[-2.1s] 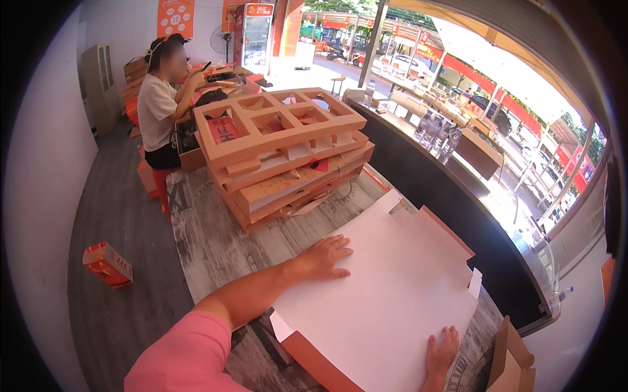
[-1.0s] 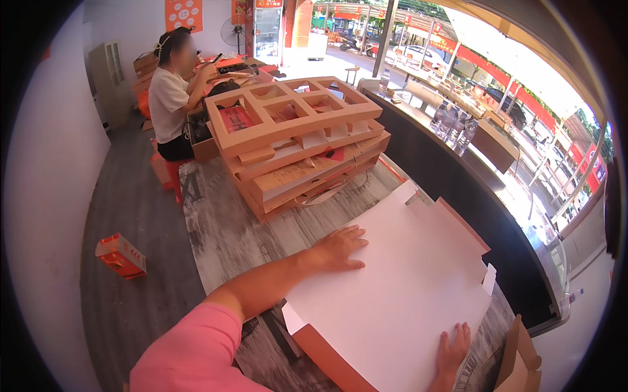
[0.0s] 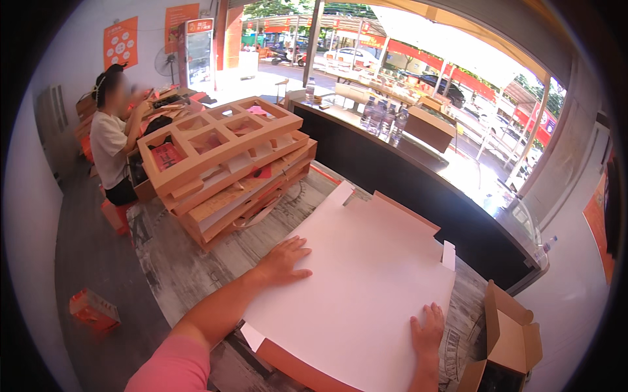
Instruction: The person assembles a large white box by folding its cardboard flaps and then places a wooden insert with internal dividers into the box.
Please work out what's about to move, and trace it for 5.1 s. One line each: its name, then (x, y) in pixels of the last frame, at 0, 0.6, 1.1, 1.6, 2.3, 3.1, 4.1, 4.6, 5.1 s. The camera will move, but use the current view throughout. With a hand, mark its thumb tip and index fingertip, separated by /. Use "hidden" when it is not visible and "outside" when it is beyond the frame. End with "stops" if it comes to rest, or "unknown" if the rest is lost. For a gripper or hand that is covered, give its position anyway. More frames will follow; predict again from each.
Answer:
large white and tan cardboard box: (355, 292) (354, 290) (351, 287) (351, 288) (354, 291) (352, 291) (349, 298) (350, 304) (358, 305)
left hand: (308, 273)/(308, 251) (311, 274)/(311, 250) (311, 274)/(309, 250) (310, 274)/(310, 250) (309, 270)/(309, 252) (268, 280)/(265, 277) (240, 314)/(247, 291) (247, 307)/(251, 289) (264, 320)/(272, 300)
right hand: (413, 321)/(426, 308) (418, 320)/(430, 308) (416, 317)/(428, 306) (416, 317)/(429, 305) (416, 320)/(428, 307) (422, 315)/(426, 310) outside/(426, 387) outside/(409, 379) (393, 391)/(402, 376)

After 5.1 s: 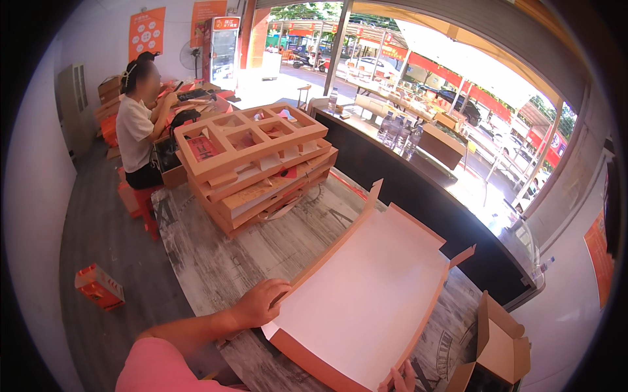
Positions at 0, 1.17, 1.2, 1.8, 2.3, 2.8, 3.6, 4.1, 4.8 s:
large white and tan cardboard box: (365, 296) (366, 299) (367, 299) (359, 305) (352, 310) (353, 309) (363, 302) stops
left hand: (279, 304)/(289, 286) (284, 314)/(298, 302) (282, 315)/(296, 301) (283, 324)/(292, 306) (270, 346)/(287, 314) (249, 335)/(275, 324) (263, 323)/(282, 321) (277, 304)/(285, 304) (279, 314)/(291, 304)
right hand: (389, 381)/(398, 366) (376, 386)/(383, 372) (373, 386)/(382, 371) (363, 389)/(377, 381) outside/(373, 381) outside/(371, 389) outside (392, 390)/(394, 376) (383, 389)/(397, 378)

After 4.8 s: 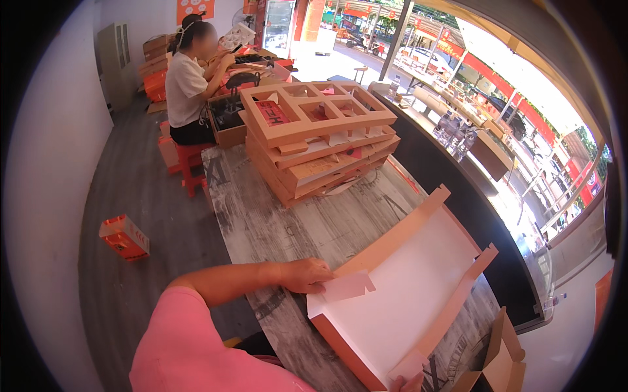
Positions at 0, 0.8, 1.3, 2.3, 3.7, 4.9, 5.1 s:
left hand: (321, 290)/(335, 281) (336, 299)/(349, 297) (341, 304)/(349, 303) (345, 312)/(340, 307) (323, 311)/(336, 305) (326, 304)/(327, 302) (322, 305)/(331, 305)
right hand: (395, 379)/(410, 371) (393, 368)/(412, 345) (383, 366)/(392, 342) (384, 358)/(388, 351) (382, 376)/(393, 364) (391, 379)/(397, 372) (388, 381)/(396, 373)

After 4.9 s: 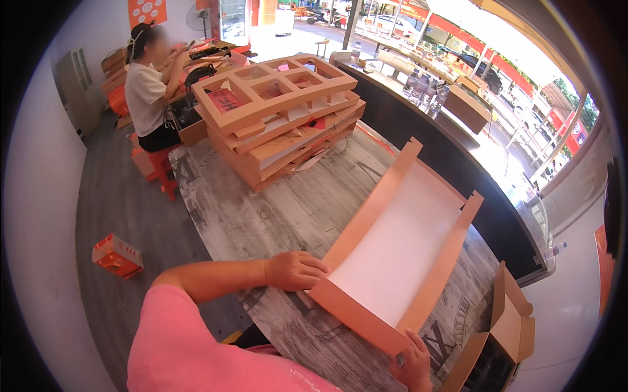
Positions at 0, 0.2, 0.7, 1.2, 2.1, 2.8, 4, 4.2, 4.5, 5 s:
large white and tan cardboard box: (394, 250) (396, 248) (400, 244) stops
left hand: (314, 284)/(315, 282) (310, 285)/(319, 284) (318, 292)/(312, 282) (325, 290)/(312, 281) (328, 287)/(326, 282) (340, 312)/(347, 295) (349, 323)/(361, 307) (347, 324)/(362, 307) (347, 325)/(362, 307) (347, 323)/(352, 310)
right hand: (395, 353)/(400, 345) (392, 355)/(399, 346) (393, 352)/(407, 340) (394, 352)/(416, 334) (394, 348)/(398, 337) (375, 336)/(386, 324) (356, 330)/(372, 303) (362, 321)/(364, 301) (355, 314)/(350, 303) (358, 319)/(361, 305)

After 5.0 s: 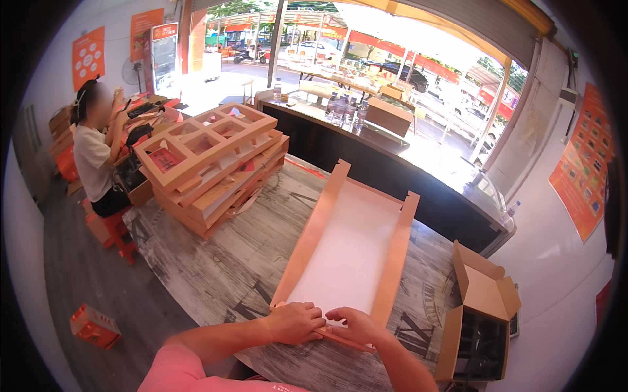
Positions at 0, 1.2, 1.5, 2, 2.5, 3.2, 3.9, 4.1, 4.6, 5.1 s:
large white and tan cardboard box: (348, 253) (347, 256) (347, 256) (345, 259) (349, 262) (345, 262) (347, 275) (344, 273) (332, 260) (333, 274)
left hand: (318, 337)/(319, 324) (307, 338)/(294, 326) (298, 337)/(295, 323) (288, 334)/(296, 323) (288, 336)/(293, 325) (301, 348)/(312, 330) (300, 316)/(314, 297) (288, 285)/(297, 269) (340, 336)/(346, 309) (274, 319)/(284, 307)
right hand: (327, 331)/(327, 319) (343, 350)/(346, 344) (345, 350)/(347, 343) (352, 354)/(347, 343) (355, 357)/(358, 350) outside outside/(347, 385) outside/(333, 384) (359, 360)/(373, 338) (341, 364)/(346, 346)

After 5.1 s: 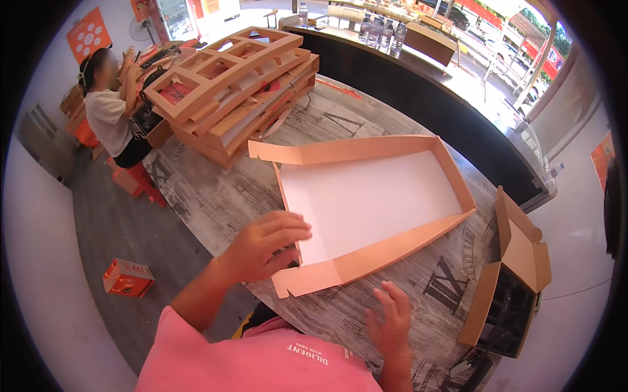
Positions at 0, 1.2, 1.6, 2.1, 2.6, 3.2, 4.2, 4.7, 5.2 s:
large white and tan cardboard box: (368, 204) (348, 206) (346, 206) (344, 203) (345, 205) (354, 214) (361, 208) (366, 198) (366, 200)
left hand: (296, 257)/(308, 242) (270, 236)/(266, 216) (270, 241)/(263, 218) (263, 236)/(240, 206) (254, 227)/(239, 182) (267, 210)/(280, 211) (295, 238)/(290, 230) (307, 228)/(308, 226) (303, 227)/(310, 225)
right hand: (369, 311)/(376, 291) (354, 287)/(354, 277) (346, 288)/(353, 276) (350, 282)/(354, 274) (355, 283)/(354, 271) (378, 296)/(382, 283) (385, 294)/(389, 283) (380, 271)/(384, 274) (377, 272)/(381, 277)

